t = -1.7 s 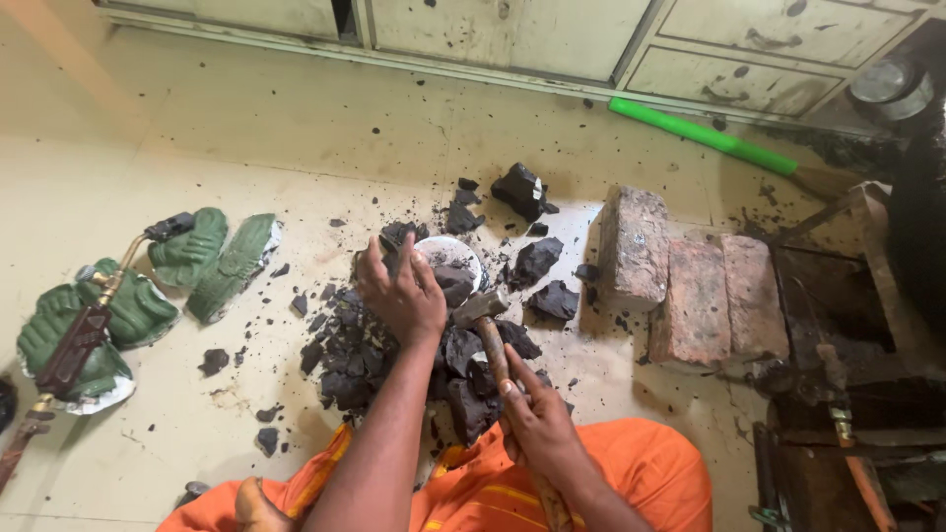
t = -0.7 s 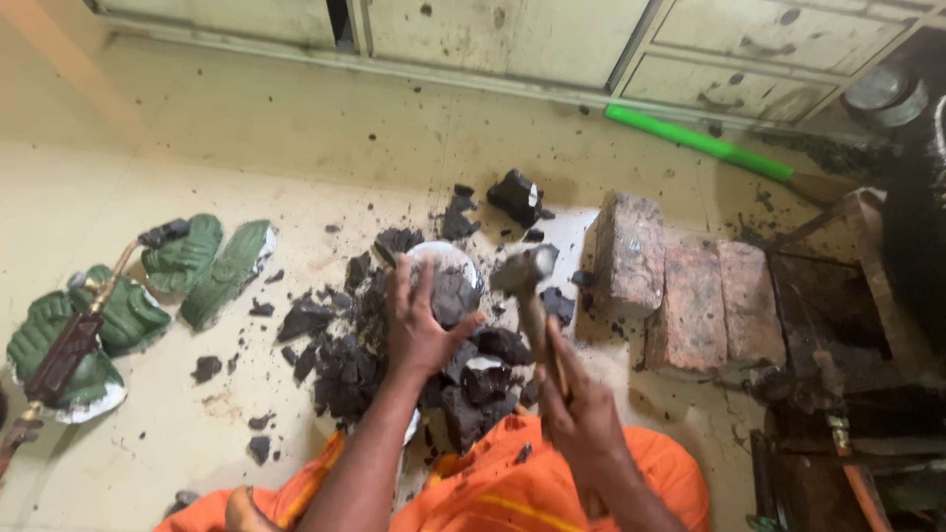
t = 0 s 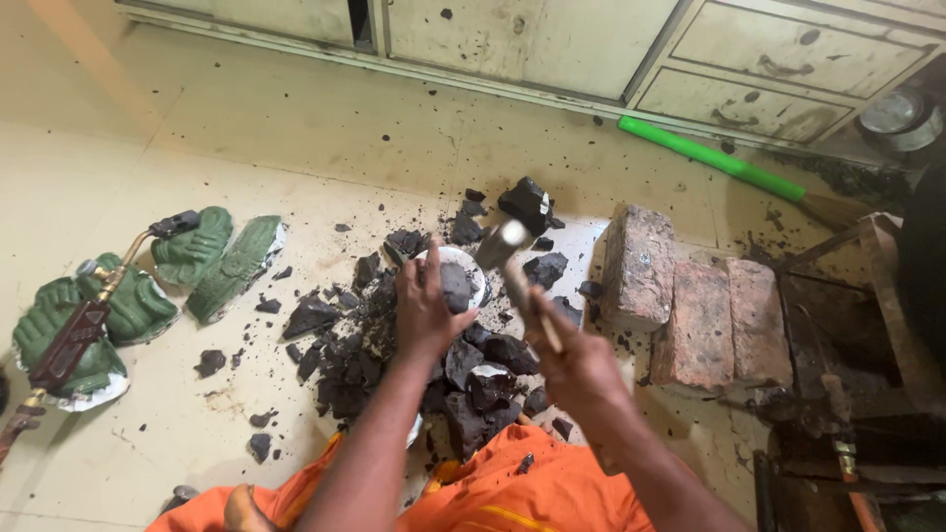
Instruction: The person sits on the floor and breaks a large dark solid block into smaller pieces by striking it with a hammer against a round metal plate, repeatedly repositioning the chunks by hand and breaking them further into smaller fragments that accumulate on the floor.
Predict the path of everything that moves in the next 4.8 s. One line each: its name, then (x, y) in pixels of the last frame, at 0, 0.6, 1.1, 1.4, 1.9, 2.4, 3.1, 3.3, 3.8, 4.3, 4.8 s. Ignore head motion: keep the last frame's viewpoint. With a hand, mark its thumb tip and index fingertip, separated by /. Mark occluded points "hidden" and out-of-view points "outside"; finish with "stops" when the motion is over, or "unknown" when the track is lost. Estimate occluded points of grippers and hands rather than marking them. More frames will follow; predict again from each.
hammer with wooden handle: (528, 303) (594, 272) (565, 286) (487, 336) (489, 327) (496, 308) (551, 345) (545, 350) (522, 322) (518, 309) (525, 283)
dark flat chunk: (454, 287) (452, 292) (445, 298) (444, 305) (447, 300) (442, 302) (446, 289) (419, 287) (434, 288) (449, 290) (449, 289)
left hand: (478, 312)/(430, 236) (469, 317)/(430, 250) (477, 323)/(429, 244) (468, 333)/(433, 257) (472, 330)/(435, 259) (469, 323)/(429, 251) (462, 287)/(445, 262) (431, 271)/(419, 262) (468, 312)/(412, 275) (467, 313)/(430, 257) (470, 312)/(434, 255)
right hand: (540, 343)/(541, 298) (566, 326)/(580, 276) (560, 343)/(577, 288) (500, 375)/(498, 320) (509, 370)/(504, 318) (509, 357)/(510, 304) (549, 369)/(561, 321) (546, 376)/(556, 330) (525, 364)/(536, 309) (522, 356)/(526, 303) (526, 341)/(525, 288)

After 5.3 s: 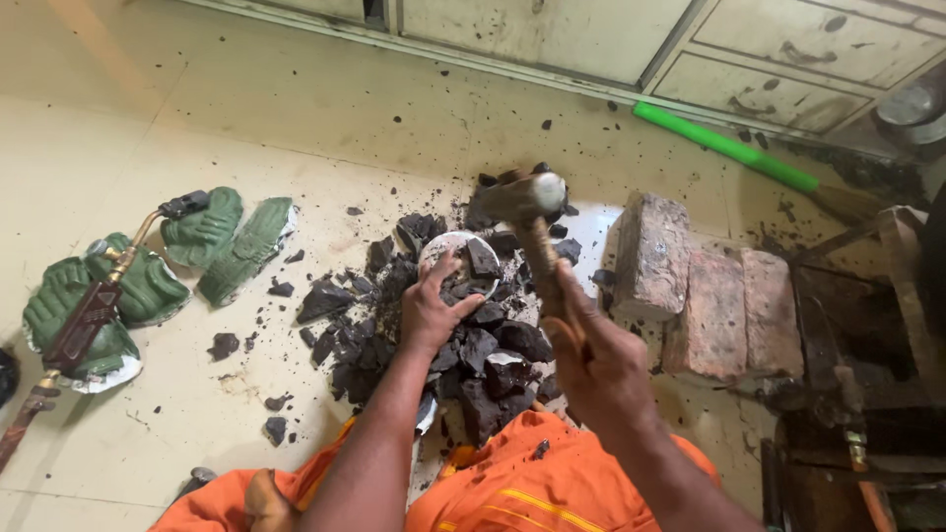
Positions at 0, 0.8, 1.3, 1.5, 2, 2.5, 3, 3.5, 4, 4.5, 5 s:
hammer with wooden handle: (548, 281) (558, 279) (518, 315) (524, 292) (547, 291) (572, 361) (530, 391) (548, 373) (540, 368) (508, 286) (509, 286)
dark flat chunk: (479, 260) (474, 279) (470, 277) (468, 280) (462, 282) hidden hidden hidden hidden hidden hidden
small dark chunk: hidden hidden hidden hidden hidden (441, 343) (441, 343) (444, 363) (460, 272) (468, 263) (468, 266)
left hand: (484, 297)/(449, 244) (499, 291)/(470, 252) (495, 291)/(447, 225) (489, 293)/(443, 223) (491, 301)/(442, 229) (400, 333)/(378, 328) (416, 363)/(414, 352) (420, 389)/(450, 345) (460, 300)/(439, 260) (494, 273)/(436, 218) (487, 278)/(431, 224)
right hand: (549, 331)/(562, 276) (547, 316)/(558, 265) (532, 331)/(537, 282) (531, 342)/(537, 294) (539, 334)/(552, 282) (570, 373)/(578, 336) (529, 402)/(533, 362) (536, 383)/(548, 345) (532, 385)/(544, 342) (515, 322)/(519, 266) (508, 331)/(513, 280)

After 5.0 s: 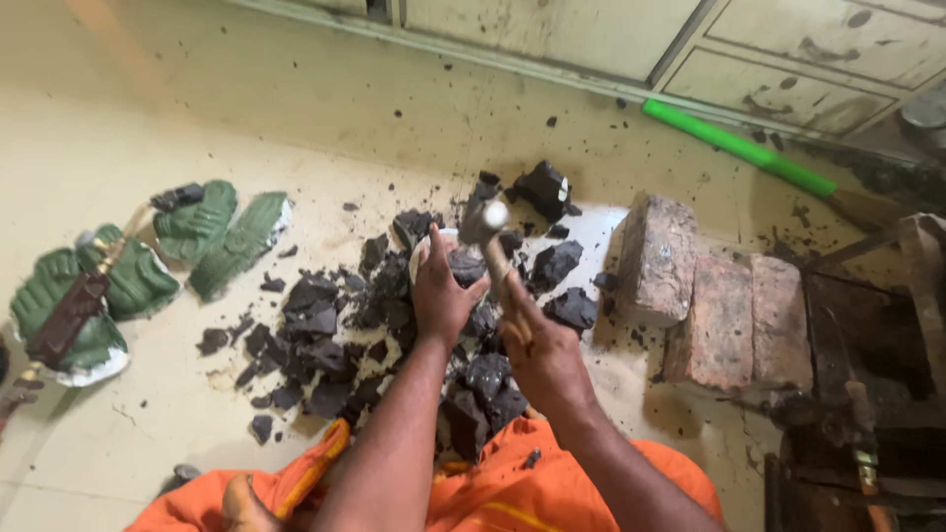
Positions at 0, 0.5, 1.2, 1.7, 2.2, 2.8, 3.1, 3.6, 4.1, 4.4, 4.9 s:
hammer with wooden handle: (507, 287) (500, 295) (561, 339) (556, 360) (550, 363) (542, 337) (510, 296) (510, 297) (513, 291) (504, 298) (484, 306)
dark oblong chunk: hidden hidden hidden (426, 348) (401, 338) (469, 262) (462, 267) (457, 272) (456, 270) (453, 279) (446, 274)
left hand: (487, 278)/(431, 221) (487, 279)/(422, 226) (421, 290)/(401, 273) (438, 369)/(432, 323) (408, 351)/(401, 336) (473, 273)/(433, 234) (476, 275)/(448, 241) (472, 281)/(441, 236) (473, 288)/(420, 229) (470, 285)/(408, 228) (464, 289)/(404, 229)
right hand: (505, 333)/(511, 281) (506, 325)/(510, 267) (552, 365)/(566, 316) (547, 375)/(563, 335) (541, 378)/(557, 337) (536, 359)/(554, 313) (517, 325)/(517, 286) (514, 329)/(518, 277) (506, 334)/(511, 280) (503, 341)/(506, 292) (492, 353)/(485, 300)

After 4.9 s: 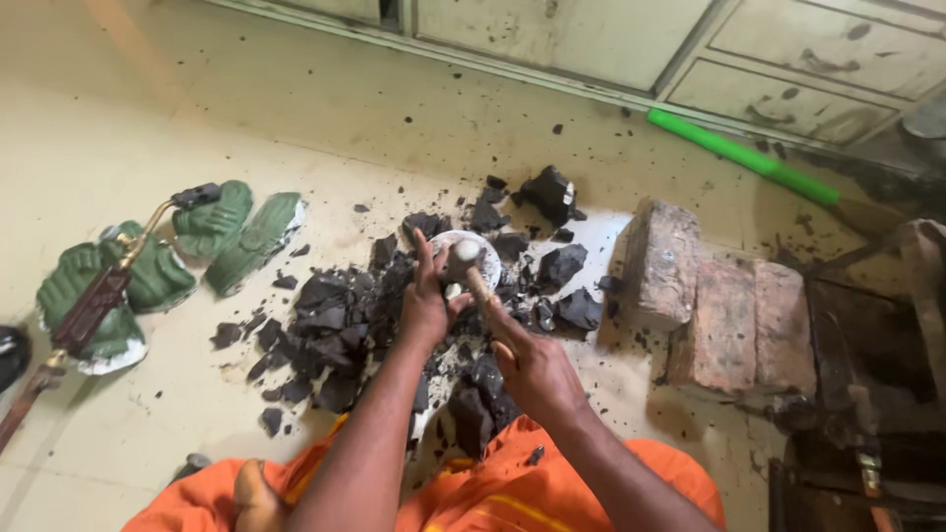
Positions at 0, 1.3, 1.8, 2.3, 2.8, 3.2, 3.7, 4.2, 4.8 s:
hammer with wooden handle: (489, 307) (596, 360) (588, 358) (565, 358) (558, 360) (550, 357) (529, 326) (549, 335) (553, 344)
large dark chunk: (469, 421) (469, 421) (436, 411) (451, 272) (441, 270) (464, 281) (460, 284) (456, 273) (472, 292)
left hand: (470, 292)/(411, 232) (490, 268)/(485, 239) (478, 434)/(448, 367) (432, 295)/(465, 241) (413, 290)/(429, 229) (466, 309)/(433, 261) (444, 283)/(437, 238) (434, 271)/(478, 215) (452, 288)/(461, 281)
right hand: (496, 354)/(490, 302) (584, 366)/(608, 336) (575, 364)/(605, 334) (553, 366)/(576, 331) (546, 371)/(573, 335) (537, 370)/(561, 329) (521, 362)/(541, 312) (537, 364)/(563, 319) (542, 364)/(569, 321)

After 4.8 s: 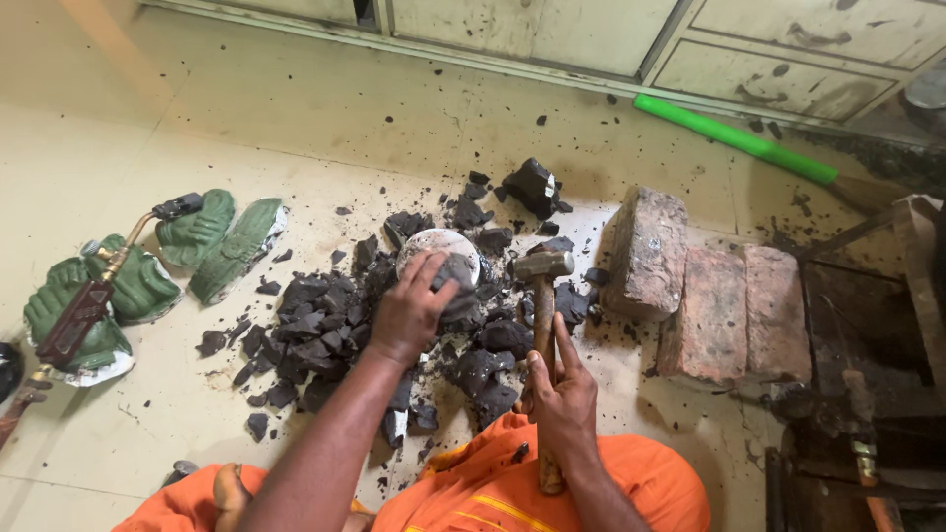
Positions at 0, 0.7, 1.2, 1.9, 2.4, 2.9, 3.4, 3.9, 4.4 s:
hammer with wooden handle: (544, 338) (533, 341) (512, 351) (525, 326) (506, 294) (536, 279) (513, 300) (509, 294) (529, 313)
large dark chunk: (455, 290) (465, 266) (441, 253) (460, 268) (460, 261) (471, 260) (470, 260) (469, 259) (455, 273)
left hand: (443, 286)/(452, 278) (411, 247)/(397, 210) (436, 270)/(431, 201) (469, 288)/(455, 242) (481, 277)/(462, 238) (486, 285)/(470, 238) (487, 287)/(473, 240) (486, 287)/(475, 236) (470, 295)/(445, 263)
right hand: (533, 359)/(559, 315) (521, 361)/(544, 318) (507, 368)/(520, 326) (518, 358)/(537, 308) (508, 338)/(510, 289) (523, 324)/(526, 276) (527, 325)/(525, 281) (521, 333)/(516, 281) (526, 334)/(540, 288)

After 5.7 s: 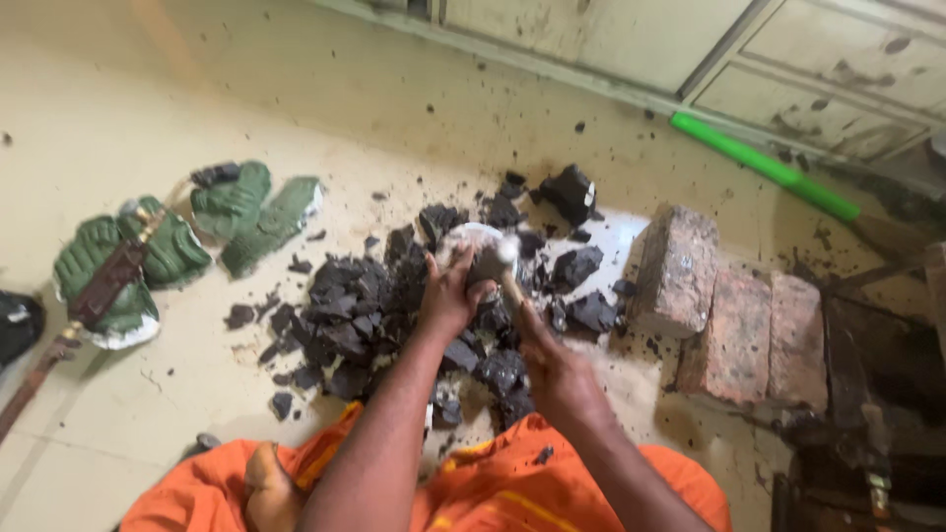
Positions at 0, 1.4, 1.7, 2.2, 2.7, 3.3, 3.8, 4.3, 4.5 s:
hammer with wooden handle: (517, 304) (572, 289) (537, 299) (528, 332) (538, 378) (557, 339) (530, 312) (553, 312) (507, 314)
dark angular chunk: (461, 353) (461, 353) (461, 353) (461, 353) (448, 355) (455, 293) (477, 273) stops
left hand: (498, 281)/(473, 240) (491, 285)/(471, 243) (485, 284)/(470, 240) (404, 289)/(460, 262) (434, 361)/(434, 331) (469, 299)/(447, 277) (496, 291)/(460, 238) (496, 305)/(475, 240) (494, 297)/(477, 240)
right hand: (539, 340)/(547, 283) (553, 343)/(566, 290) (541, 342)/(549, 285) (522, 344)/(533, 308) (533, 383)/(542, 347) (546, 368)/(567, 322) (524, 356)/(541, 305) (537, 352)/(555, 306) (516, 363)/(521, 321)

